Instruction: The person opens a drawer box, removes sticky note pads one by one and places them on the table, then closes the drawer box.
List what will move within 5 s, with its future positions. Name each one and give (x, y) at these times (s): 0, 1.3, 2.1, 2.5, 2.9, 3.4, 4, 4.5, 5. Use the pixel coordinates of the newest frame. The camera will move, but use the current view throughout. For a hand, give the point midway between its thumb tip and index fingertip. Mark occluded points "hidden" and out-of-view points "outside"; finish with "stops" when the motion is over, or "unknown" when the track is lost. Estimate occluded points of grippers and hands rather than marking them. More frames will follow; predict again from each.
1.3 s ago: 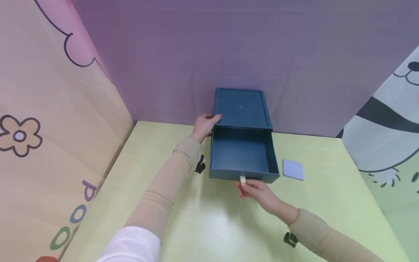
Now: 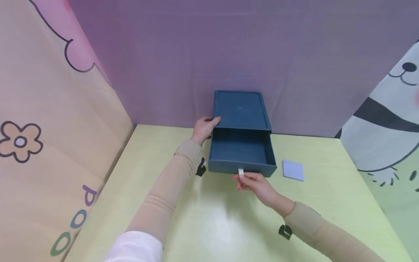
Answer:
dark blue drawer with white tab: (242, 154) (242, 151) (242, 147) (242, 145) (242, 144) (241, 143) stops
right hand: (237, 177) (237, 170) (237, 163) (237, 160) (237, 157) (237, 155) (237, 152) (237, 149) (236, 147)

